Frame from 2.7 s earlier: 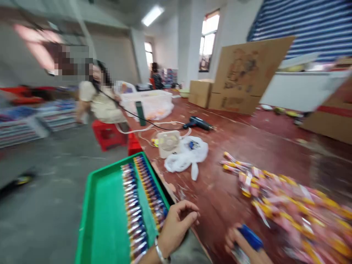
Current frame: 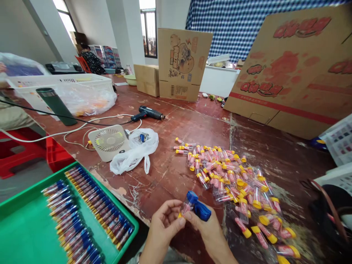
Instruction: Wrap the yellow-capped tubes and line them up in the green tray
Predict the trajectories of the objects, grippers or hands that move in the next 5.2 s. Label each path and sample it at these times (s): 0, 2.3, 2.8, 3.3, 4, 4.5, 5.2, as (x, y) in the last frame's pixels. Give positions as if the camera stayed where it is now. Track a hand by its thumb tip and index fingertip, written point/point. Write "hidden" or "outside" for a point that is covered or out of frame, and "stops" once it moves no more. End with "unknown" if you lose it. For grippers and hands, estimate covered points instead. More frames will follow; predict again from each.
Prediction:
stack of blue wrapper sleeves: (201, 210) hidden (186, 209) (199, 210) (235, 209) (224, 202) (213, 206)
yellow-capped pink tube: (186, 208) (56, 218) hidden hidden hidden hidden hidden
yellow-capped pink tube: hidden hidden hidden hidden (204, 173) (191, 211) (186, 212)
left hand: (187, 219)/(184, 206) (51, 216)/(51, 214) (79, 208)/(79, 206) (194, 222)/(190, 224) (203, 179)/(207, 179) (194, 215)/(191, 211) (189, 217)/(187, 213)

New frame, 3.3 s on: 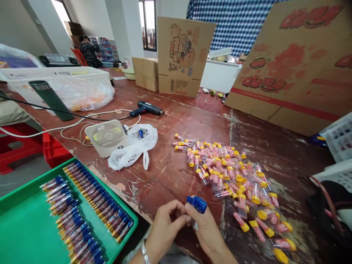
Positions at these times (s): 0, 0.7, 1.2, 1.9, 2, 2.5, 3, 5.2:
stack of blue wrapper sleeves: (197, 205) (234, 204) (223, 198) (212, 201) (209, 200) (199, 204) (200, 200) hidden
yellow-capped pink tube: hidden (204, 169) (190, 206) (185, 208) (185, 205) (184, 202) (182, 202) (54, 217)
left hand: (192, 217)/(189, 219) (202, 175)/(206, 175) (193, 211)/(190, 207) (188, 212)/(186, 208) (187, 212)/(186, 208) (185, 212)/(179, 199) (183, 223)/(182, 202) (52, 216)/(48, 216)
right hand: (187, 205)/(190, 207) (222, 197)/(226, 204) (213, 190)/(217, 198) (197, 196)/(201, 206) (194, 197)/(198, 205) (185, 203)/(184, 203) (186, 199)/(187, 206) unknown

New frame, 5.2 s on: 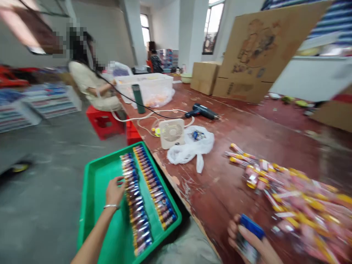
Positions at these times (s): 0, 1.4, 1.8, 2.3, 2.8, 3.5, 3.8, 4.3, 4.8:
stack of blue wrapper sleeves: hidden outside outside outside outside outside outside (303, 257) (299, 249)
yellow-capped pink tube: hidden hidden hidden hidden (296, 224) (280, 257) (269, 249) (266, 242) (264, 239)
left hand: (128, 179)/(126, 178) (307, 256)/(293, 261) (313, 240)/(310, 248) outside (297, 230)/(290, 220) outside/(274, 252) (278, 261)/(269, 249) (271, 254)/(258, 234) (268, 251)/(264, 234)

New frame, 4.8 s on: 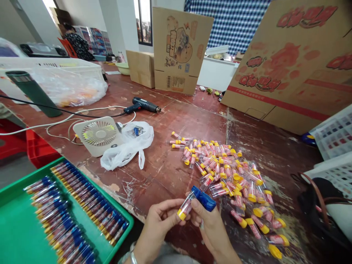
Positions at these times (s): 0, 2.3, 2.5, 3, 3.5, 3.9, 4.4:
stack of blue wrapper sleeves: (205, 200) (181, 208) (186, 210) (214, 209) (255, 210) (240, 200) (221, 197)
yellow-capped pink tube: (186, 206) (37, 224) hidden hidden hidden hidden hidden
yellow-capped pink tube: hidden hidden hidden hidden (212, 175) (200, 200) (191, 211)
left hand: (186, 215)/(187, 201) (36, 221)/(33, 220) (106, 207)/(107, 201) (202, 216)/(192, 220) (211, 183)/(215, 176) (200, 207)/(195, 197) (193, 218)/(189, 210)
right hand: (193, 199)/(188, 196) (171, 209)/(171, 213) (176, 204)/(175, 205) (202, 205)/(203, 211) (239, 200)/(241, 206) (229, 192)/(233, 203) (210, 192)/(214, 202)

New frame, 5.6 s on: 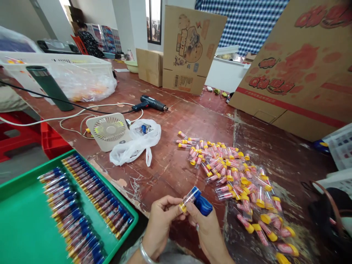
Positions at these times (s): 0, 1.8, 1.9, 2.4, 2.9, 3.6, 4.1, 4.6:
stack of blue wrapper sleeves: (203, 205) hidden (185, 212) (205, 209) (280, 224) (254, 209) (227, 201) (207, 210)
yellow-capped pink tube: (189, 200) (53, 220) (53, 220) hidden hidden hidden hidden hidden
yellow-capped pink tube: hidden hidden hidden hidden (230, 194) (200, 203) (196, 214) (192, 206)
left hand: (188, 205)/(185, 203) (48, 222)/(44, 222) (57, 215)/(54, 214) (203, 224)/(196, 224) (227, 200)/(229, 201) (205, 200)/(201, 199) (201, 221)/(200, 213) (197, 220)/(187, 209)

